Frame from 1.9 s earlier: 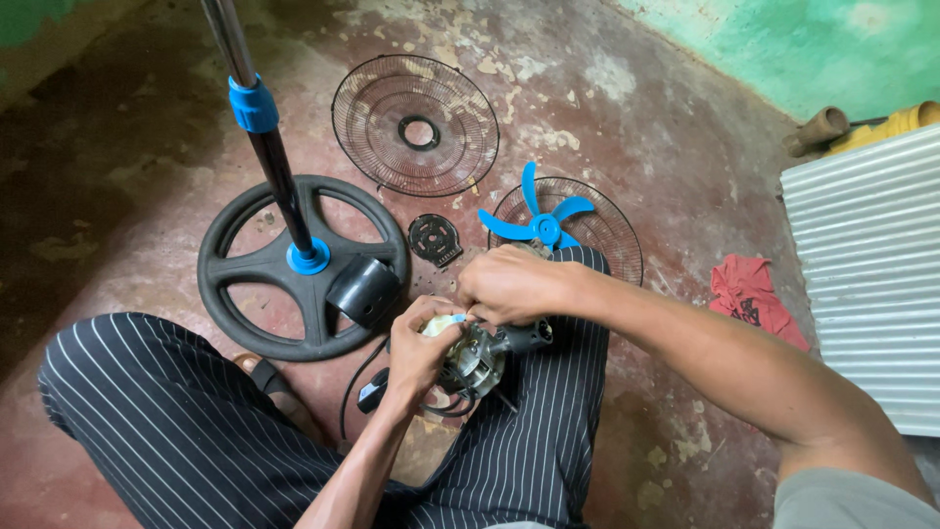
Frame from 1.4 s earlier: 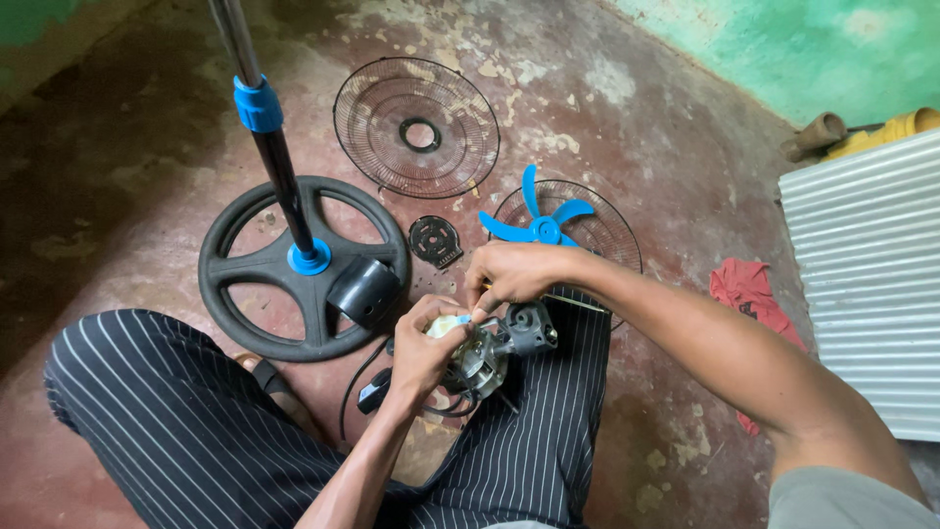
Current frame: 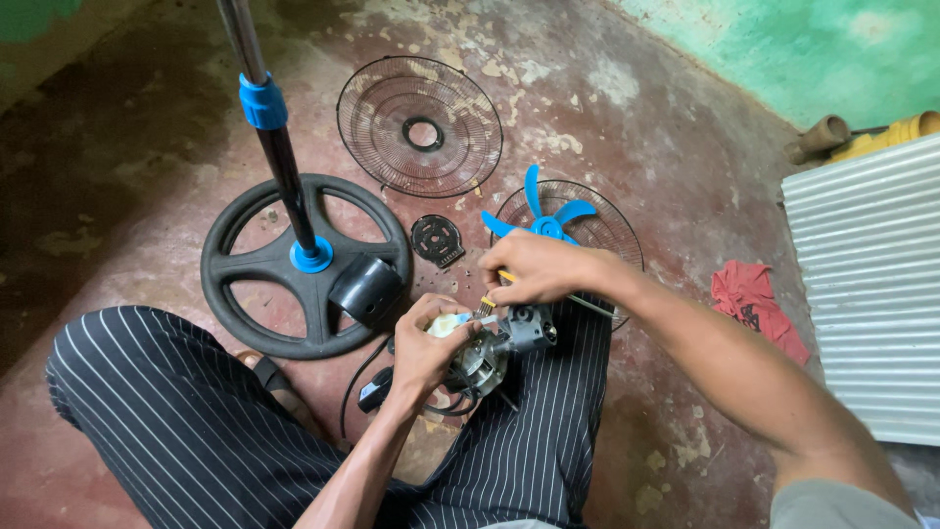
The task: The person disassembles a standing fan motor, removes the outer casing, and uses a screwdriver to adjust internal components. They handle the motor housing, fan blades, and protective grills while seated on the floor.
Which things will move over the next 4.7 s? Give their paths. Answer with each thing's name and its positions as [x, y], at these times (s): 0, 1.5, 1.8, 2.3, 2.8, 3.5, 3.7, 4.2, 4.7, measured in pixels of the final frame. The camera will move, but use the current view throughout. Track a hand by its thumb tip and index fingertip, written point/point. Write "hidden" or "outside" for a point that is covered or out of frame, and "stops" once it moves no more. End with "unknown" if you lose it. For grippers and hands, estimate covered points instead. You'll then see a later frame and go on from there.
metal fan motor with black bracket and cord: [479, 353] [440, 402] [430, 392] [429, 370] stops
black and yellow screwdriver: [546, 289] [548, 330] [524, 295] [472, 307] [453, 298] [439, 295] [441, 295] stops
left hand: [474, 329]/[468, 320] [420, 369]/[424, 352] [410, 350]/[411, 335] [395, 310]/[417, 320] [406, 317]/[422, 314] [397, 305]/[414, 308] stops
right hand: [494, 300]/[500, 286] [493, 350]/[495, 333] [476, 315]/[486, 306] [434, 314]/[431, 307] [413, 309]/[413, 304] [412, 299]/[407, 300] [412, 298]/[412, 304] [412, 292]/[413, 300] [420, 291]/[419, 301]

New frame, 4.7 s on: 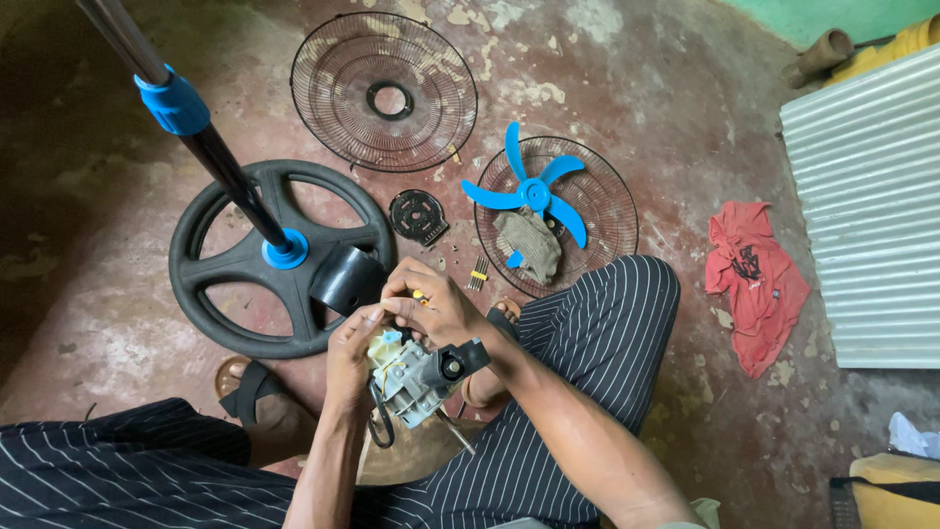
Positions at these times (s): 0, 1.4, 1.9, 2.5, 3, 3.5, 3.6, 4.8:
metal fan motor with black bracket and cord: [416, 376] [327, 353] [351, 358] [389, 358] [403, 364] [378, 343] [368, 330] [416, 354]
black and yellow screwdriver: [419, 297] [506, 219] [464, 260] [442, 293] [446, 284] [450, 287] [450, 288] [435, 288]
left hand: [375, 310]/[394, 310] [272, 310]/[295, 293] [303, 310]/[325, 298] [351, 304]/[369, 298] [367, 307]/[384, 301] [337, 295]/[355, 287] [327, 287]/[345, 279] [405, 298]/[422, 292]
right hand: [389, 300]/[389, 309] [505, 237]/[502, 201] [459, 247]/[449, 224] [427, 270]/[425, 223] [429, 268]/[426, 219] [430, 259]/[438, 210] [431, 259]/[436, 213] [416, 248]/[418, 246]

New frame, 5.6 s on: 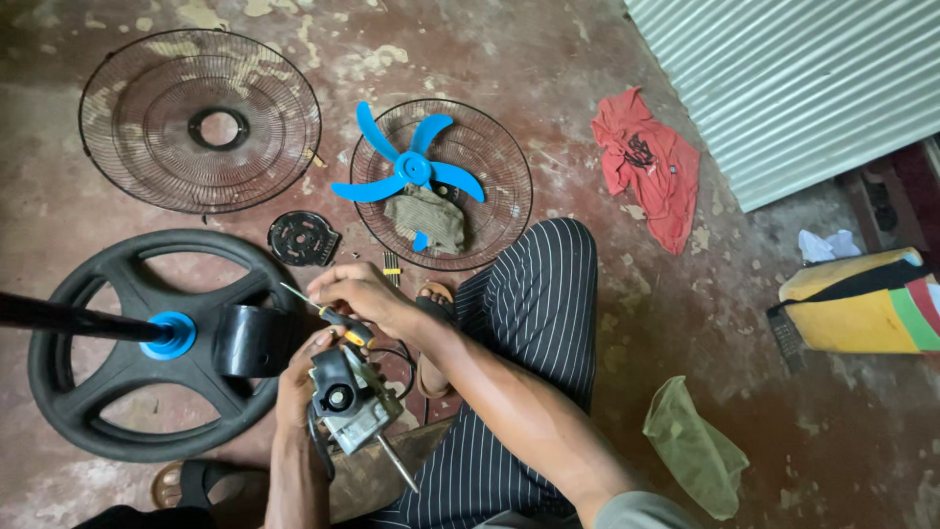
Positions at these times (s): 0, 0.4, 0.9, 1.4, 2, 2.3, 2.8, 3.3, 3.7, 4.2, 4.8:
metal fan motor with black bracket and cord: [352, 401] [342, 404] [334, 400] [324, 424] [308, 405] [300, 403] [295, 401] [270, 403] [250, 404] [246, 416] [279, 428]
black and yellow screwdriver: [335, 317] [318, 321] [296, 330] [293, 372] [279, 370] [268, 359] [248, 351] [216, 357] [198, 360] [200, 364] [226, 369]
small metal screw: hidden hidden hidden hidden hidden hidden [281, 254] [279, 270] [314, 277] [308, 289] [297, 307]
left hand: [324, 339]/[344, 330] [308, 341]/[332, 331] [288, 348]/[312, 335] [284, 380]/[307, 367] [280, 378]/[305, 361] [263, 369]/[287, 352] [241, 365]/[261, 343] [206, 374]/[230, 341] [215, 386]/[210, 349] [175, 394]/[189, 367] [210, 396]/[233, 367]
right hand: [317, 295]/[312, 296] [300, 308]/[298, 313] [342, 202]/[343, 206] [368, 199]/[367, 167] [368, 176]/[375, 162] [333, 193]/[329, 190] [273, 247]/[272, 247] [284, 267]/[291, 278] [319, 276]/[318, 279] [311, 284]/[313, 289] [303, 307]/[303, 308]

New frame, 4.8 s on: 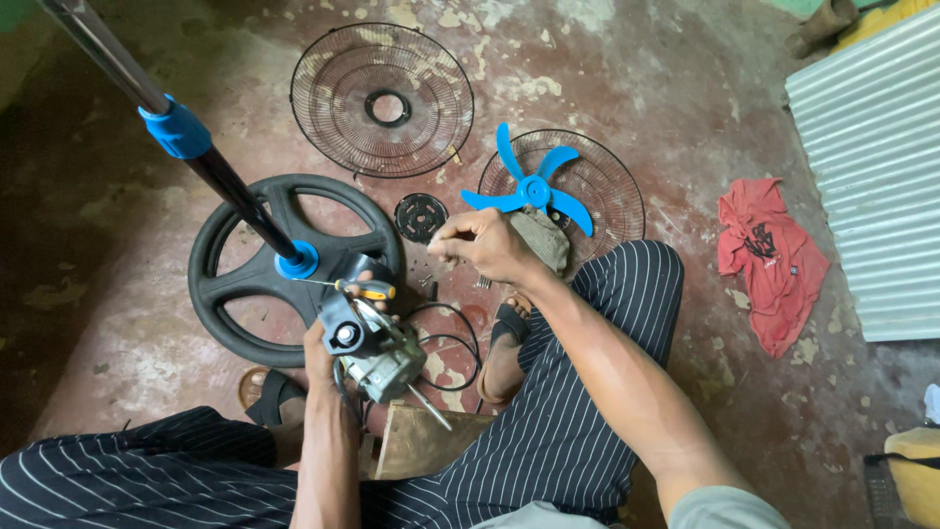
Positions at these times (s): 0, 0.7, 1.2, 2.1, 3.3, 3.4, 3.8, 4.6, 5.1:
metal fan motor with black bracket and cord: [376, 353] [401, 367] [395, 382] [397, 376] [393, 378] [395, 377] [399, 380] [441, 403] [454, 444]
black and yellow screwdriver: [352, 287] [383, 292] [384, 297] [383, 296] [378, 296] [378, 297] [384, 298] [403, 309] [407, 345]
small metal screw: [430, 248] [432, 236] [435, 243] [442, 238] hidden hidden hidden [465, 354] [461, 393]
left hand: [335, 304]/[357, 287] [369, 306]/[394, 286] [370, 311]/[398, 296] [374, 310]/[397, 294] [371, 313]/[395, 294] [367, 316]/[394, 294] [373, 315]/[399, 293] [406, 329]/[426, 322] [415, 368]/[432, 360]
right hand: [436, 250]/[434, 252] [446, 239]/[435, 236] [448, 235]/[441, 245] [454, 231]/[452, 239] [473, 245]/[477, 257] [502, 280]/[496, 306] [465, 311]/[454, 310] [478, 348]/[485, 345] [480, 394]/[479, 396]

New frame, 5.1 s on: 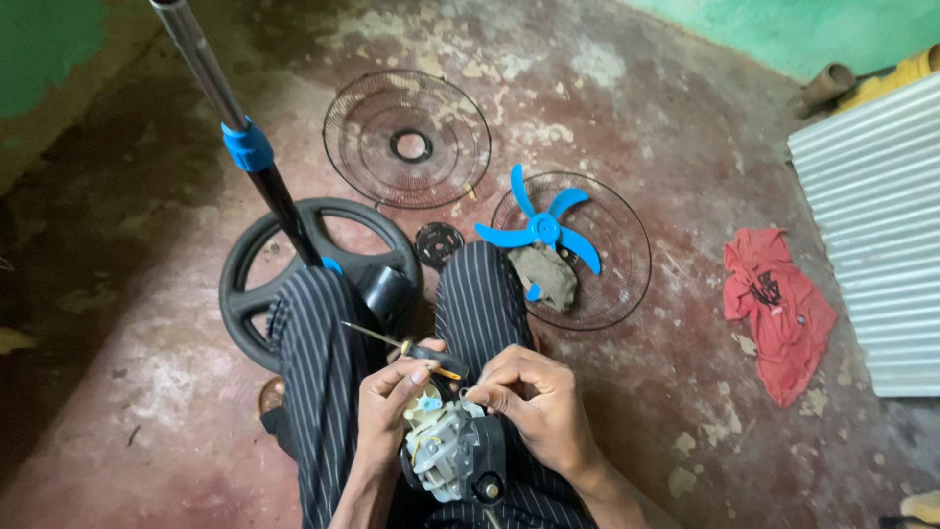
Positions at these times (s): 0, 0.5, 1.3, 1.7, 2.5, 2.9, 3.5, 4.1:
metal fan motor with black bracket and cord: [452, 448] [463, 457] [450, 460] [436, 465] [423, 450] stops
black and yellow screwdriver: [416, 351] [425, 357] [403, 359] [386, 361] [370, 347] [335, 339] [374, 366] [389, 382]
small metal screw: [464, 392] [466, 390] [441, 388] [424, 384] hidden hidden hidden hidden
left hand: [421, 372]/[438, 368] [437, 380]/[447, 375] [425, 377]/[430, 368] [414, 374]/[414, 361] [390, 361]/[402, 355] [344, 359]/[361, 365] [388, 396]/[375, 388] [382, 404]/[379, 397]
right hand: [482, 393]/[480, 398] [472, 387]/[469, 399] [458, 396]/[442, 386] [438, 382]/[429, 389] [434, 370]/[434, 387] [447, 368]/[467, 397] [443, 375]/[451, 397] [447, 370]/[463, 408]

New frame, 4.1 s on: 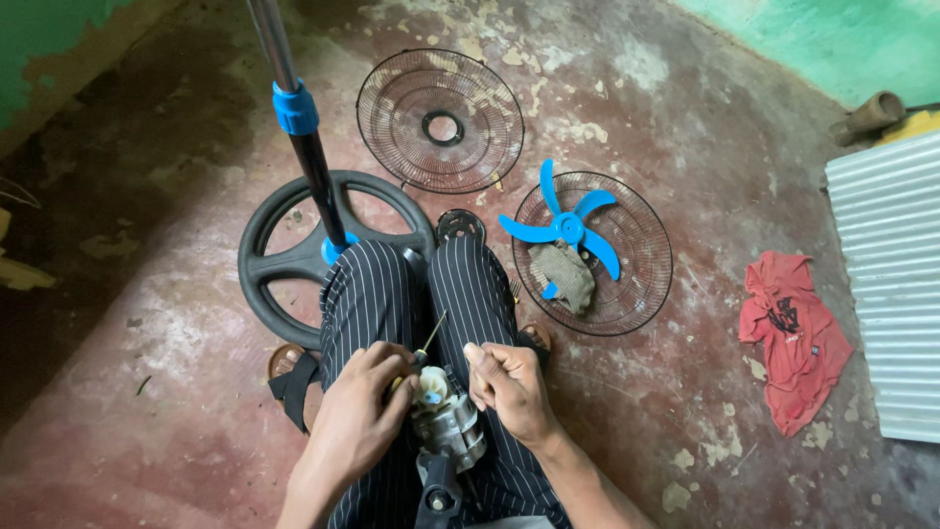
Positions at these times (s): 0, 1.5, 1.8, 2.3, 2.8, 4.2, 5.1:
small metal screw: hidden [440, 349] [441, 355] [446, 349] [437, 360] [447, 367] [437, 364]
left hand: [410, 378]/[406, 371] [435, 357]/[435, 358] [433, 359]/[440, 362] [444, 370]/[441, 343] [430, 376]/[431, 354] [439, 379]/[434, 364] [429, 376]/[428, 363]
right hand: [477, 351]/[489, 390] [457, 357]/[445, 340] [449, 355]/[448, 351] [452, 346]/[451, 356] [438, 347]/[455, 367] [447, 346]/[456, 375] [435, 355]/[443, 372]

